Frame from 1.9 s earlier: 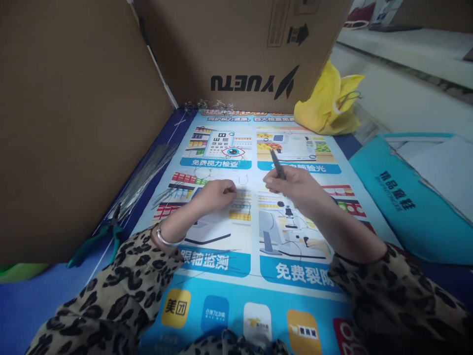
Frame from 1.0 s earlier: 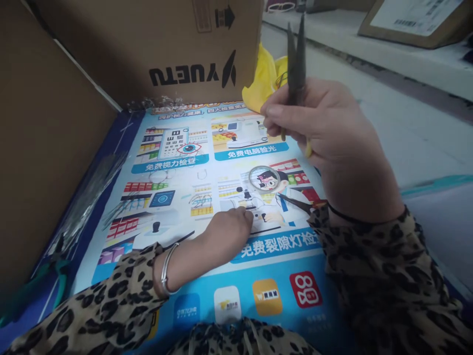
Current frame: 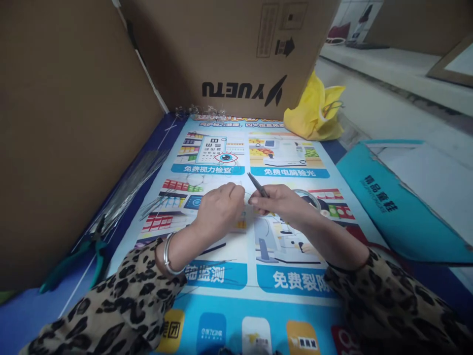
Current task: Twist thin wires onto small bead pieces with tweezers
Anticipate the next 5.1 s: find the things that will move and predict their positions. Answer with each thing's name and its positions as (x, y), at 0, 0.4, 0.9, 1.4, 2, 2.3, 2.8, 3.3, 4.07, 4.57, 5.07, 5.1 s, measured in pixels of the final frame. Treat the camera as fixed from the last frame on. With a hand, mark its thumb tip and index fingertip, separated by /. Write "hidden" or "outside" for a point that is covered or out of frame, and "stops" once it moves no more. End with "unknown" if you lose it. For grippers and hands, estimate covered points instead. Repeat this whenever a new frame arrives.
yellow-handled needle-nose pliers: (263, 192) (264, 191) (263, 190) (261, 193) (257, 193) (260, 196) (257, 204) (247, 208) (249, 196) (257, 200) (266, 204) (266, 204)
small bead piece with thin wire: (246, 204) (246, 198) (245, 200) (244, 200) (243, 199) (229, 196) (231, 202) (230, 205) hidden hidden hidden hidden
left hand: (238, 196)/(236, 200) (241, 196)/(242, 199) (246, 200)/(240, 201) (244, 200)/(241, 202) (239, 200)/(237, 201) (223, 199)/(223, 202) (221, 204)/(221, 205) (223, 206)/(222, 205) unknown
right hand: (252, 200)/(254, 202) (251, 199)/(252, 200) (248, 199)/(250, 200) (247, 200)/(249, 201) (246, 200)/(248, 200) (255, 201)/(255, 194) (261, 209)/(260, 204) (254, 212)/(252, 209) (258, 200)/(256, 196) (265, 207)/(265, 202) (453, 241)/(437, 238) (450, 244)/(432, 240)

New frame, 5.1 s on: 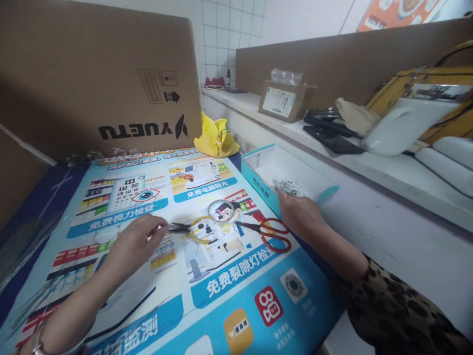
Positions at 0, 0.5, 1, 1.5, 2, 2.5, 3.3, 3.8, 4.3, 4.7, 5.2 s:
tangled bunch of thin wires: (289, 188) (289, 188) (287, 199) (288, 189) (285, 178) (291, 181) (291, 184) (287, 182) (291, 186) (287, 192) (280, 190)
left hand: (169, 227)/(169, 228) (261, 205)/(273, 198) (266, 205)/(270, 207) (266, 206)/(271, 206) (269, 205)/(282, 195) (277, 192)/(278, 187) (276, 191)/(274, 195) (286, 197)/(282, 197) (293, 193)/(276, 189) (277, 191)/(272, 196) (292, 213)/(285, 218)
right hand: (287, 204)/(284, 204) (283, 216)/(279, 214) (291, 194)/(276, 185) (293, 180)/(292, 179) (293, 166)/(291, 167) (297, 169)/(298, 171) (304, 171)/(303, 173) (301, 165)/(300, 168) (296, 176)/(296, 179) (298, 175)/(296, 178) (290, 175)/(288, 176)

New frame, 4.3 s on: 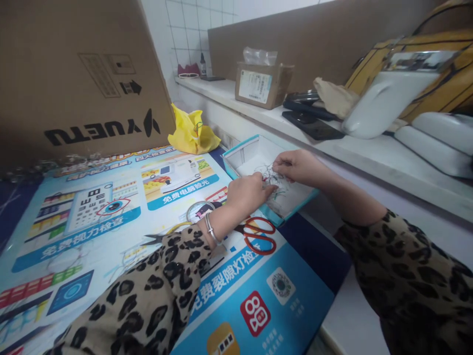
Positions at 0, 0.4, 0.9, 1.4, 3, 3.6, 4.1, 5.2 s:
tangled bunch of thin wires: (272, 180) (269, 186) (262, 184) (257, 182) (278, 162) (225, 198) (225, 196) (224, 203)
left hand: (274, 188)/(258, 184) (258, 187)/(254, 192) (274, 210)/(269, 214) (290, 220)/(282, 217) (132, 313)/(138, 294) (132, 329)/(136, 319) (134, 317)/(144, 303) (140, 307)/(147, 297)
right hand: (275, 169)/(276, 172) (278, 167)/(277, 171) (272, 168)/(270, 168) (261, 193)/(262, 184) (282, 163)/(284, 162) (229, 205)/(235, 196) (230, 201)/(231, 184) (234, 198)/(235, 204)

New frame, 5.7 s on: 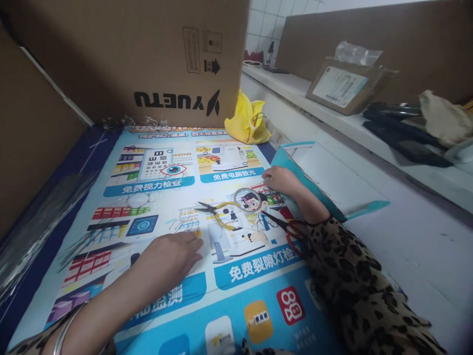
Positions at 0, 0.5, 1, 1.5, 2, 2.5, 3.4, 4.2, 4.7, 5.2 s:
small bead piece with thin wire: hidden hidden hidden (196, 219) (194, 219) (195, 218) (175, 212) (183, 212) hidden hidden
left hand: (198, 254)/(200, 251) (199, 253)/(202, 250) (201, 234)/(209, 230) (192, 226)/(194, 229) (195, 221)/(192, 224) (193, 222)/(194, 225) (172, 207)/(169, 213) (180, 215)/(177, 219) (201, 244)/(200, 249) (210, 247)/(211, 251)
right hand: (268, 181)/(263, 179) (273, 179)/(271, 181) (246, 206)/(239, 207) (202, 216)/(201, 217) (195, 217)/(199, 218) (194, 217)/(200, 219) (219, 216)/(220, 199) (223, 217)/(220, 210) (222, 218)/(218, 207) (266, 197)/(270, 203)

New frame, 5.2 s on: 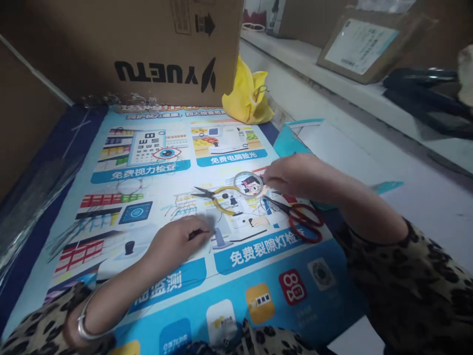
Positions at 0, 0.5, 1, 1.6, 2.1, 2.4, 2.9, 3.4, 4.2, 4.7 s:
left hand: (209, 233)/(210, 237) (209, 232)/(211, 234) (209, 231)/(210, 234) (210, 232)/(211, 234) (209, 232)/(211, 234) (208, 233)/(211, 234) (208, 233)/(211, 235) (207, 233)/(211, 234) (207, 233)/(210, 234) (208, 233)/(216, 223)
right hand: (270, 179)/(274, 186) (275, 209)/(277, 216) (271, 202)/(272, 207) (280, 211)/(282, 214) (263, 209)/(263, 208) (263, 211)/(264, 207) (266, 209)/(270, 212) (249, 197)/(253, 203) (260, 174)/(263, 171) (252, 203)/(255, 203)

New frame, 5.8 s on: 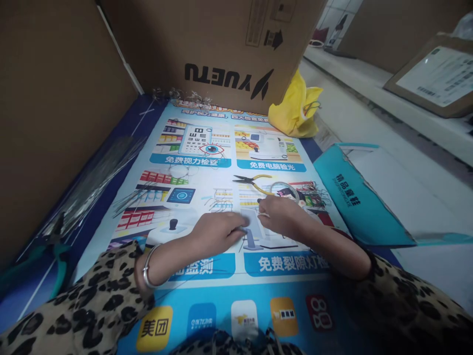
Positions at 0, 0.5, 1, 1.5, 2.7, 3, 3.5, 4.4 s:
tangled bunch of thin wires: (314, 198) (314, 198) (314, 198) (319, 198) (319, 197) (314, 198) (304, 208) (288, 207)
right hand: (261, 215)/(263, 212) (262, 212)/(259, 209) (388, 173)/(394, 172) (335, 198)/(326, 198) (326, 189)/(319, 188) (333, 191)/(327, 187) (327, 207)/(321, 210) (293, 196)/(293, 200)

